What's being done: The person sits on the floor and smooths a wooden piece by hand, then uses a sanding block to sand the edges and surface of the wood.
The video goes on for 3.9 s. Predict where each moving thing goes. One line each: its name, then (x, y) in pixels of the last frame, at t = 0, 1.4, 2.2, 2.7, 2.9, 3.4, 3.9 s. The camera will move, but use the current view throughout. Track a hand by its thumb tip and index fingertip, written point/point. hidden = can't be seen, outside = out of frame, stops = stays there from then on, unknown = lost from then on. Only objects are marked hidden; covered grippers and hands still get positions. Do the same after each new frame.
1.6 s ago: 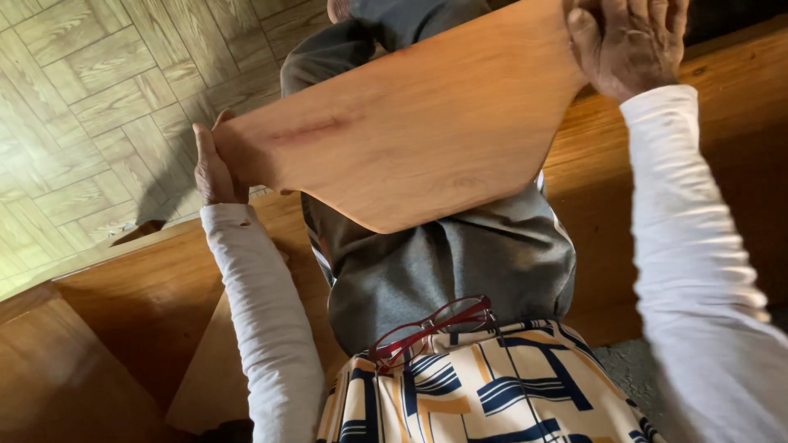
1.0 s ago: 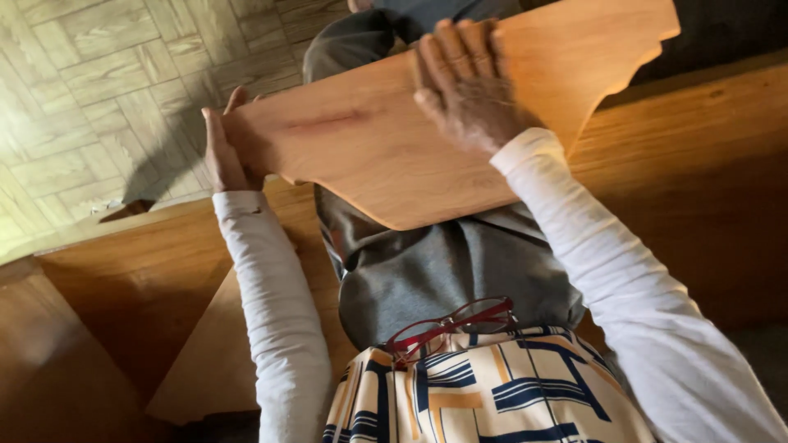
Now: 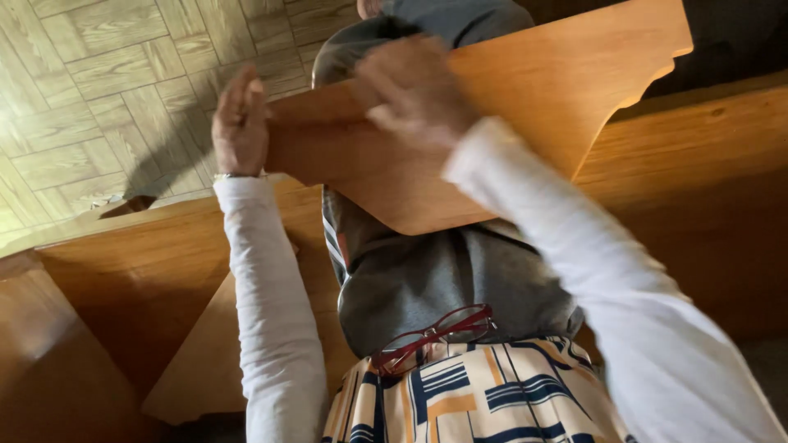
shaped wooden board with scalloped edge: (474, 111) (460, 126) (462, 136) (444, 136) (431, 136) (460, 125) (469, 119)
reddish-brown sanding block: hidden hidden hidden (574, 70) (482, 92) hidden hidden
left hand: (260, 89)/(249, 63) (125, 128)/(185, 74) (277, 92)/(256, 73) (207, 82)/(238, 64) (188, 89)/(232, 67) (169, 91)/(236, 73) (261, 89)/(248, 78)
right hand: (371, 112)/(363, 74) (259, 178)/(242, 128) (549, 103)/(548, 53) (554, 113)/(558, 92) (462, 158)/(453, 119) (269, 198)/(235, 164) (386, 231)/(362, 179)

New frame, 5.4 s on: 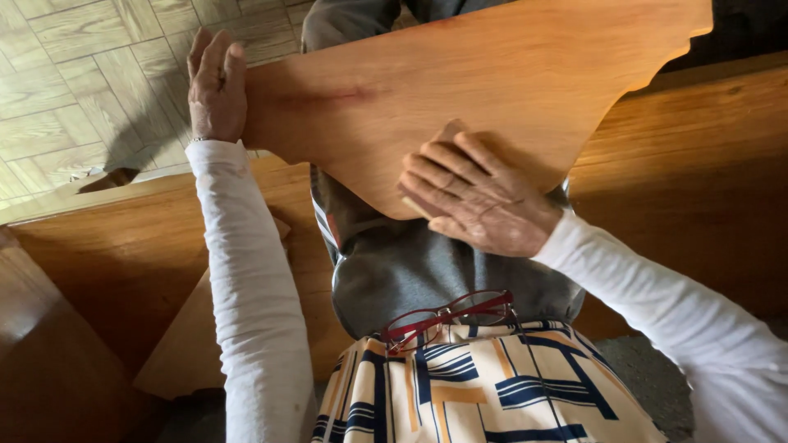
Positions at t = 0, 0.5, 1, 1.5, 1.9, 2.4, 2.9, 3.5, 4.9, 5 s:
shaped wooden board with scalloped edge: (458, 98) (463, 99) (478, 88) (479, 90) (484, 100) (449, 89) (470, 95) (476, 105) (561, 80) (566, 82)
reddish-brown sanding block: (452, 138) (522, 94) (586, 54) (644, 17) (657, 80) (679, 44) outside outside outside outside
left hand: (237, 51)/(230, 35) (180, 38)/(215, 20) (263, 50)/(220, 16) (485, 115)/(477, 82) (546, 61)/outside (203, 124)/(180, 99) (293, 115)/(318, 82) (282, 144)/(333, 116) (496, 135)/(458, 99) (506, 137)/(471, 103)
right hand: (421, 231)/(400, 179) (303, 205)/(273, 170) (397, 69)/(396, 41) outside (765, 22)/outside (724, 44)/(681, 27) outside outside outside outside

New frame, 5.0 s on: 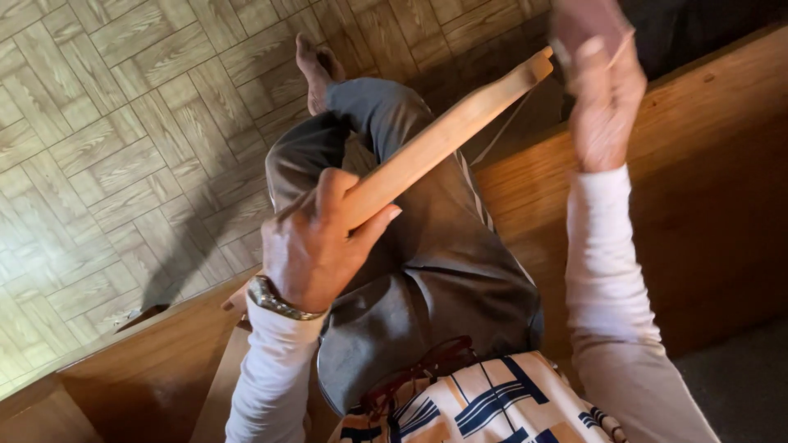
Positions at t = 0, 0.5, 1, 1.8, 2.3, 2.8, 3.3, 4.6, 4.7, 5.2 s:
shaped wooden board with scalloped edge: (415, 160) (402, 171) (401, 175) (376, 195) (431, 137) (350, 192) (363, 189) (402, 148) stops
reddish-brown sanding block: (589, 27) (473, 126) (477, 127) (457, 144) (355, 197) (390, 150) (407, 131) (467, 88) (457, 99) (472, 91)
left hand: (392, 206)/(350, 191) (408, 194)/(371, 169) (405, 198)/(364, 177) (379, 223)/(337, 197) (339, 242)/(311, 216) (344, 230)/(311, 204) (347, 232)/(291, 242) (385, 165)/(347, 127) (385, 167)/(346, 129) (392, 172)/(352, 136)
right hand: (590, 43)/(580, 1) (480, 173)/(449, 102) (503, 147)/(456, 118) (483, 168)/(480, 122) (403, 192)/(380, 152) (411, 144)/(409, 117) (435, 131)/(378, 130) (476, 109)/(464, 70) (477, 119)/(460, 76) (480, 111)/(469, 72)

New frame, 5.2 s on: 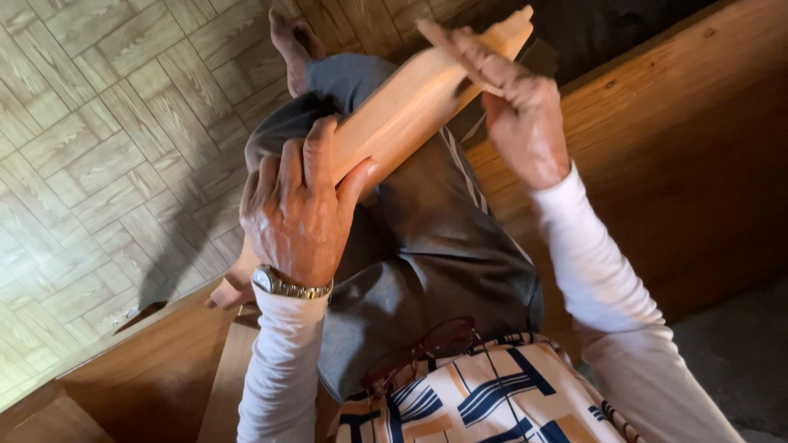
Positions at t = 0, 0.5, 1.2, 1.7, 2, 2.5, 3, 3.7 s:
shaped wooden board with scalloped edge: (388, 129) (395, 129) (406, 130) (424, 156) (422, 152) (406, 165) (374, 176) (379, 182)
reddish-brown sanding block: (458, 57) (474, 66) (512, 42) (541, 46) (580, 40) (590, 50) (490, 87) hidden
left hand: (376, 152)/(328, 115) (382, 164)/(332, 133) (387, 173)/(339, 141) (402, 214)/(358, 183) (391, 216)/(349, 183) (351, 244)/(301, 211) (290, 267)/(251, 237) (303, 268)/(263, 237)
right hand: (468, 79)/(454, 34) (480, 68)/(470, 46) (547, 64)/(526, 49) (553, 85)/(530, 26) (559, 69)/(557, 43) (570, 79)/(568, 54) (523, 79)/(468, 70) unknown

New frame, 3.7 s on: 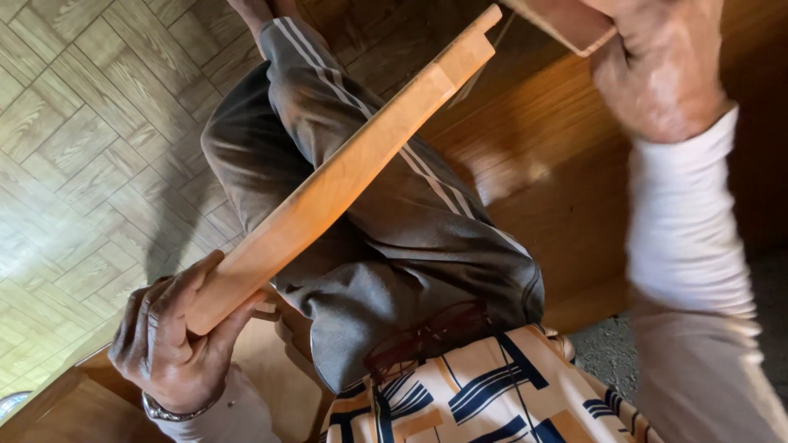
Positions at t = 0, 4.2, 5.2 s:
shaped wooden board with scalloped edge: (339, 182) (361, 215) (361, 224)
reddish-brown sanding block: hidden (609, 49) (515, 58)
left hand: (259, 289)/(207, 264) (312, 346)/(315, 313) (356, 318)/(335, 313)

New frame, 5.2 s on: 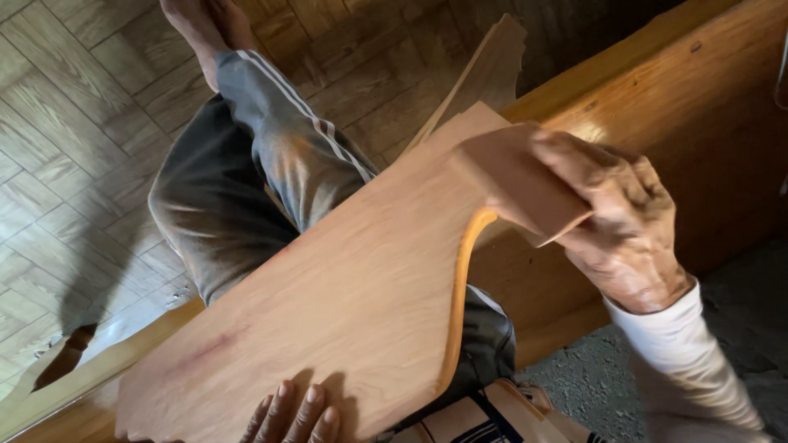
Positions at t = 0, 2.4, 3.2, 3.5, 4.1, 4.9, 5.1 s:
shaped wooden board with scalloped edge: (347, 302) (343, 308) (344, 311) (347, 312) (347, 309) (356, 288) (358, 295)
reddish-brown sanding block: (520, 182) (491, 180) (515, 167) (554, 141) (526, 162) (657, 124) (645, 124)
left hand: (345, 404)/(328, 413) (348, 436)/(334, 385) (348, 424)/(337, 388) (345, 434)/(339, 387) (338, 417)/(336, 387) (343, 423)/(339, 387) (343, 420)/(338, 394)
right hand: (507, 203)/(548, 144) (536, 181)/(465, 175) (561, 175)/(484, 153) (587, 147)/(520, 129) (570, 169)/(495, 149) (701, 151)/(676, 101) (681, 150)/(658, 107)

